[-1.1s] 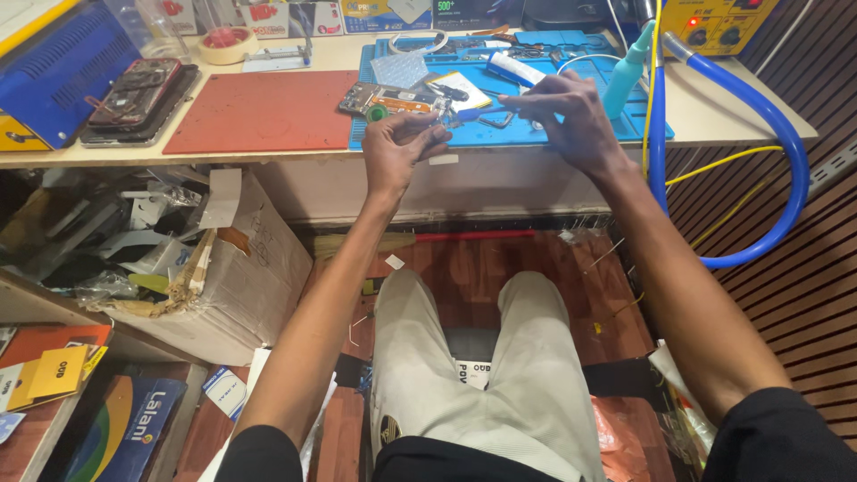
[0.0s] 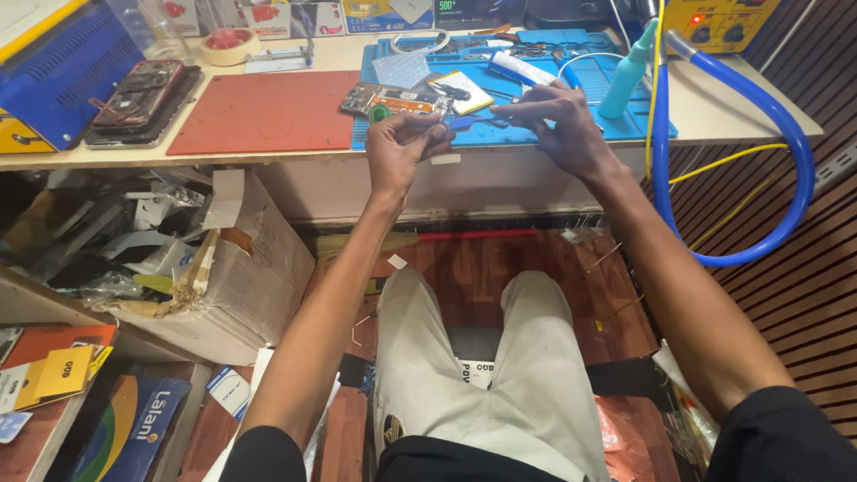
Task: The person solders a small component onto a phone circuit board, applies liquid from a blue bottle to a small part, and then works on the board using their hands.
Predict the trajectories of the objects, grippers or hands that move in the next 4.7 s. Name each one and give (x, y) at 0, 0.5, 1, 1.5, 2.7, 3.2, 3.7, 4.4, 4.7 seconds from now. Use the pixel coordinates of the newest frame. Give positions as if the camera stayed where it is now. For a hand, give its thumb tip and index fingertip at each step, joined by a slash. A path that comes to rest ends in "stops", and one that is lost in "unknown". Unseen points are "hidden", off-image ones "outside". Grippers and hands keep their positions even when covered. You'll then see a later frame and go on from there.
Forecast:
small blue-headed brush: (493, 116) (495, 114) (506, 105) (507, 104) (504, 110) (497, 109) (504, 112) (502, 118) (499, 120)
small circuit board part: (441, 125) (444, 124) (443, 123) (446, 128) (449, 132) (447, 131) (448, 133) (456, 139) (453, 138)
left hand: (441, 127)/(441, 118) (443, 127)/(442, 119) (440, 126)/(440, 118) (446, 136)/(442, 125) (448, 138)/(434, 129) (446, 138)/(434, 130) (448, 139)/(436, 133) (457, 146)/(446, 135) (457, 145)/(444, 135)
right hand: (522, 119)/(495, 108) (526, 110)/(505, 100) (530, 107)/(508, 93) (529, 105)/(508, 93) (531, 106)/(506, 99) (530, 107)/(504, 99) (535, 108)/(509, 101) stops

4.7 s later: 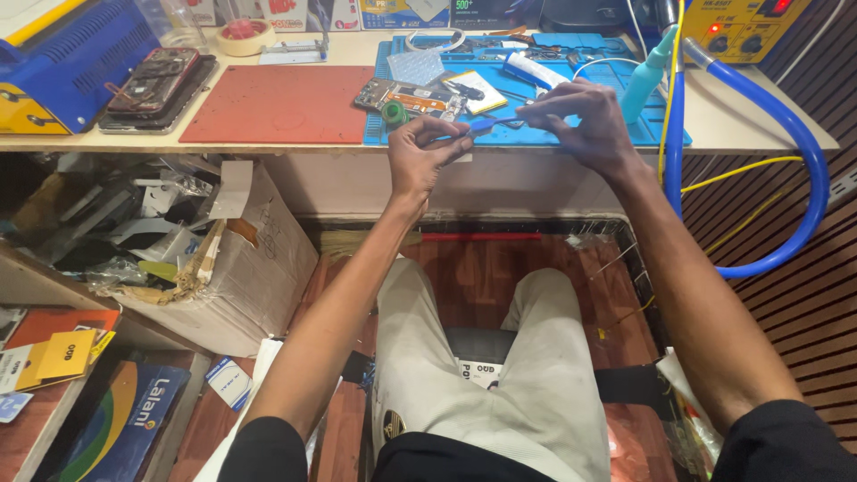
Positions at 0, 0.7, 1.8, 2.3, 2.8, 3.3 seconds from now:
small blue-headed brush: (513, 119) (528, 107) (520, 119) (533, 113) (532, 103) (516, 116)

